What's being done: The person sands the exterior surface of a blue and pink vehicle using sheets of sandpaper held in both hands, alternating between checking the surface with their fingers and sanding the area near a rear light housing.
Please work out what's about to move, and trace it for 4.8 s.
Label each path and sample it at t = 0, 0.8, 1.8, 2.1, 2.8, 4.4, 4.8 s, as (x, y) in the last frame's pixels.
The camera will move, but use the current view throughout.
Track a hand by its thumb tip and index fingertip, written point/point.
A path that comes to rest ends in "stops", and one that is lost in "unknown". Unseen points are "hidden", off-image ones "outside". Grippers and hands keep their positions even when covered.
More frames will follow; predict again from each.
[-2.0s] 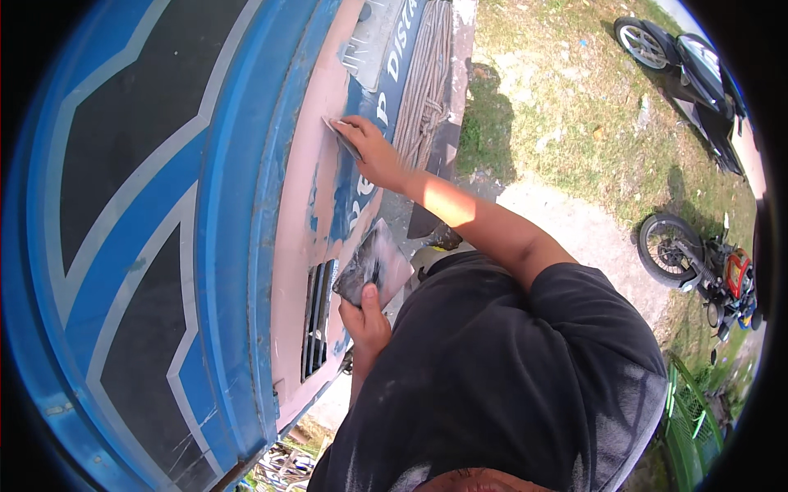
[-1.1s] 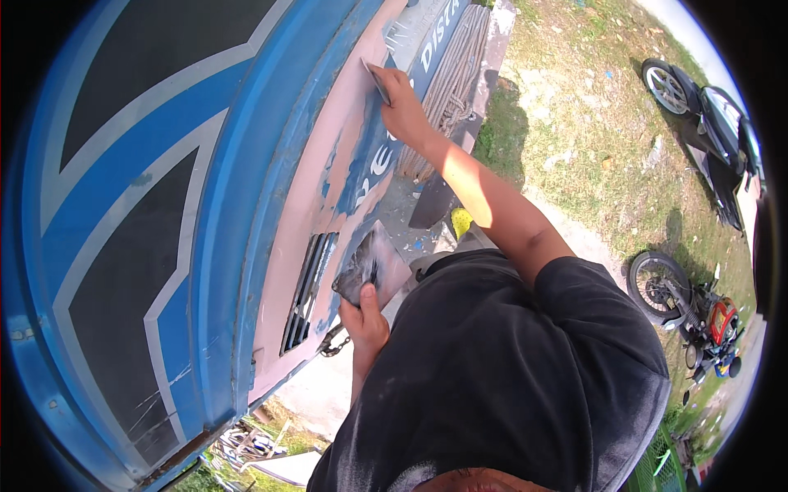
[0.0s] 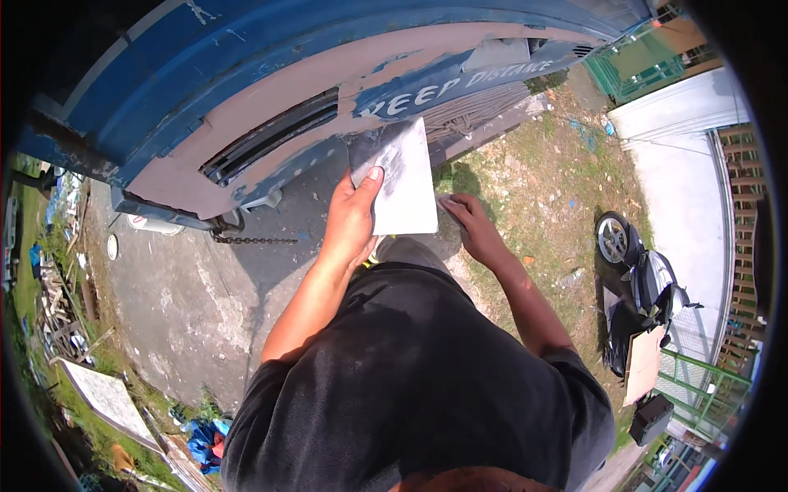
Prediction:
square metal putty plate with dark smudge: (396, 177) (414, 139) (444, 95) (449, 94) (463, 97) (475, 110) (476, 109)
metal putty scraper with pink edge: (451, 214) (464, 180) (455, 66) (453, 59) (451, 57) (456, 59) (460, 63)
left hand: (374, 170)/(377, 156) (407, 128)/(405, 122) (447, 86)/(422, 81) (451, 84)/(430, 82) (465, 89)/(445, 87) (474, 106)/(463, 101) (475, 104)/(465, 102)
right hand: (460, 220)/(448, 200) (469, 163)/(465, 152) (470, 66)/(460, 65) (467, 61)/(459, 61) (466, 61)/(460, 58) (471, 62)/(463, 59) (475, 63)/(468, 60)

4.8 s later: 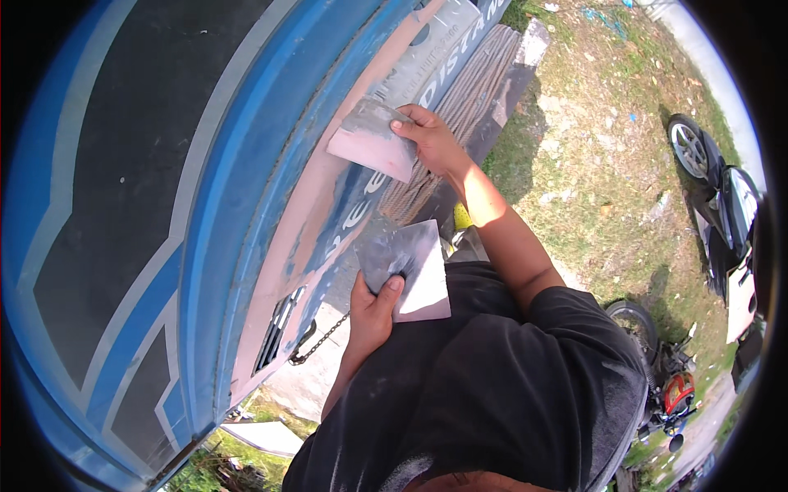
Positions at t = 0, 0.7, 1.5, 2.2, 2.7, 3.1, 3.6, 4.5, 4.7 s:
square metal putty plate with dark smudge: (405, 269) (418, 275) (423, 221) (464, 188) (477, 193) (491, 203) (448, 226) (434, 243) (424, 253)
metal putty scraper with pink edge: (374, 140) (463, 163) (448, 100) (403, 70) (404, 72) (435, 65) (476, 104) (438, 122) (406, 108)
left hand: (396, 276)/(391, 257) (406, 282)/(401, 259) (416, 232)/(408, 223) (467, 198)/(445, 196) (481, 202)/(458, 200) (494, 212)/(472, 209) (450, 244)/(436, 239) (444, 256)/(427, 253) (430, 267)/(419, 260)
right hand: (393, 125)/(385, 119) (486, 152)/(483, 147) (461, 96)/(457, 87) (412, 64)/(404, 62) (414, 66)/(407, 62) (449, 64)/(443, 58) (485, 90)/(472, 88) (436, 100)/(423, 108) (414, 85)/(398, 92)

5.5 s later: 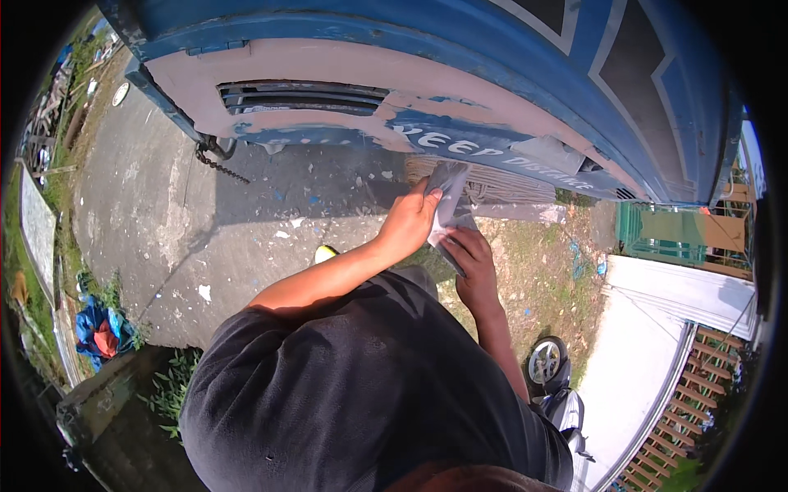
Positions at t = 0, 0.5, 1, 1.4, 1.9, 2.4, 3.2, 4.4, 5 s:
square metal putty plate with dark smudge: (446, 194) (455, 269) (427, 312) (347, 267) (225, 154) (214, 146) (212, 151) (215, 159) (211, 164)
metal putty scraper with pink edge: (451, 244) (443, 320) (410, 346) (362, 311) (270, 172) (279, 147) (270, 157) (261, 144) (257, 148)
left hand: (435, 190)/(435, 181) (455, 255)/(457, 245) (411, 312)/(412, 286) (332, 266)/(344, 248) (212, 153)/(222, 146) (203, 144)/(217, 134) (202, 150)/(217, 141) (207, 156)/(213, 155) (203, 159)/(209, 158)
right hand: (461, 262)/(444, 238) (436, 332)/(449, 309) (400, 363)/(404, 337) (366, 319)/(379, 308) (261, 181)/(277, 169) (264, 155)/(290, 145) (256, 165)/(281, 153) (243, 155)/(269, 141) (243, 161)/(267, 142)

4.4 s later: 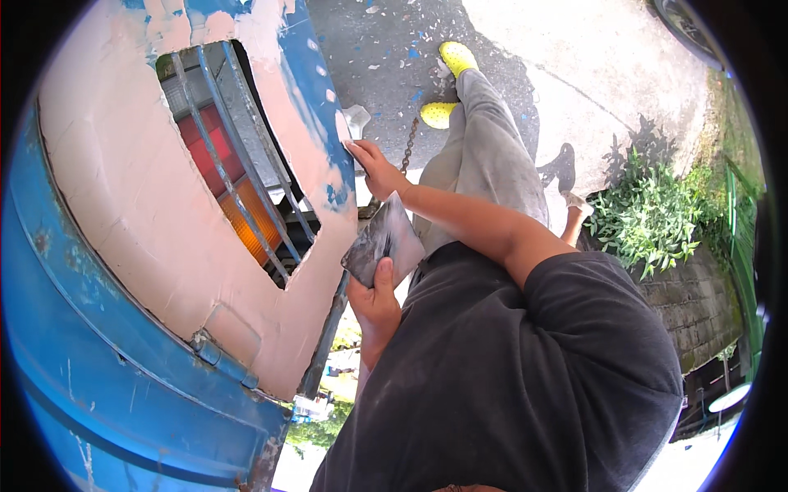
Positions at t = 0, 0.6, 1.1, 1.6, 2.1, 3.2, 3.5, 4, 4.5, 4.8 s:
square metal putty plate with dark smudge: (384, 241) (391, 243) (397, 240) (397, 241) (381, 192) (440, 152) (478, 201) (472, 204) stops
metal putty scraper with pink edge: (353, 153) (360, 156) (355, 131) (358, 118) (410, 126) (462, 85) (358, 105) (340, 116) stops
left hand: (381, 259)/(379, 243) (386, 260)/(384, 245) (396, 255)/(395, 241) (395, 257)/(395, 246) (368, 200)/(364, 186) (433, 154)/(420, 149) (468, 187)/(464, 182) (463, 194)/(456, 184) stops
right hand: (374, 170)/(347, 144) (381, 168)/(349, 147) (374, 145)/(347, 123) (380, 134)/(348, 114) (428, 147)/(398, 122) (476, 105)/(449, 82) (379, 113)/(346, 95) (363, 127)/(333, 108) (367, 124)/(341, 105) (355, 127)/(333, 104)

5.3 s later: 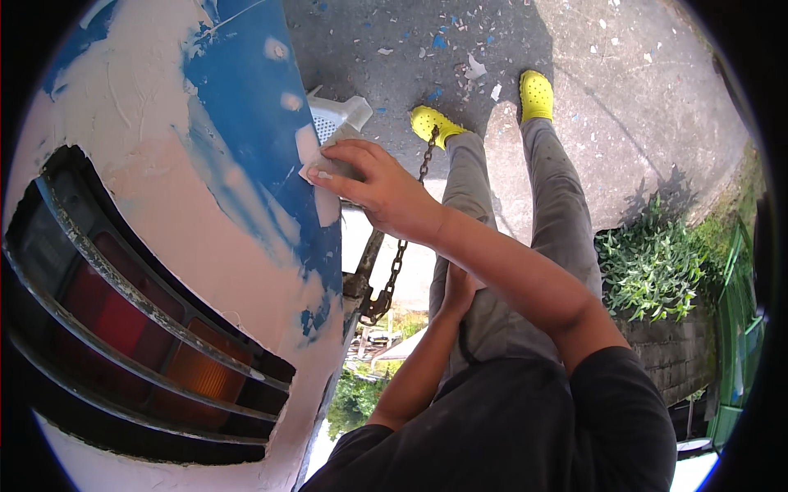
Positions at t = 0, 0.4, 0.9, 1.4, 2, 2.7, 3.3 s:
square metal putty plate with dark smudge: (479, 270) (480, 268) (476, 271) (479, 245) (479, 245) (501, 269) hidden
metal putty scraper with pink edge: (326, 172) (309, 113) (311, 108) (308, 67) (317, 68) (719, 220) hidden
left hand: (475, 257)/(470, 239) (475, 254)/(471, 238) (473, 256)/(467, 240) (472, 246)/(471, 239) (471, 245)/(468, 236) (482, 283)/(480, 243) unknown
right hand: (357, 188)/(312, 174) (346, 135)/(301, 102) (344, 143)/(297, 104) (347, 87)/(295, 49) (343, 91)/(295, 52) (705, 244)/(724, 199) unknown

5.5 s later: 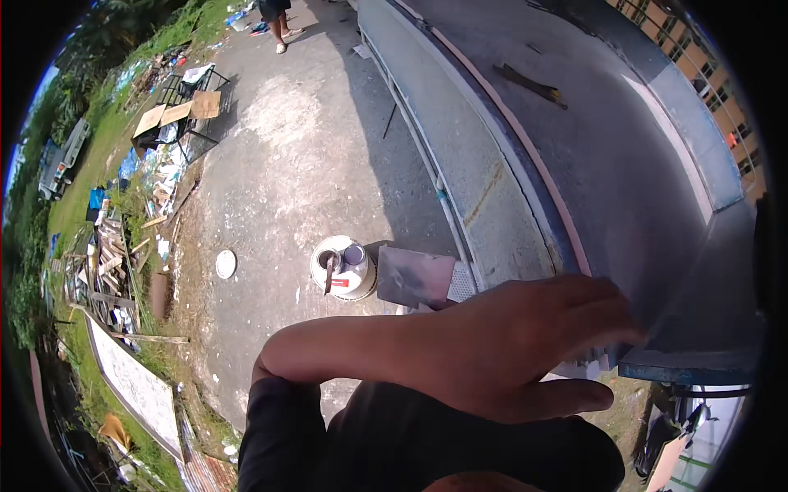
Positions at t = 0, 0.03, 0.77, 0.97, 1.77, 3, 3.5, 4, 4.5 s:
square metal putty plate with dark smudge: (415, 277) (414, 264) (459, 138) (445, 106) (339, 52) (375, 15) (398, 18) (372, 17) (375, 7)
metal putty scraper with pink edge: hidden hidden hidden (447, 132) (343, 65) (375, 22) (378, 25) (350, 20) (349, 31)
left hand: (589, 399)/(636, 334) (618, 403)/(664, 336) (515, 129)/(547, 106) outside outside unknown
right hand: (458, 342)/(431, 312) (455, 332)/(428, 301) (473, 193)/(464, 158) (457, 152)/(448, 122) (358, 65)/(348, 57) (377, 25)/(378, 19) (375, 31)/(389, 20) (341, 28)/(356, 15) (340, 36)/(352, 28)

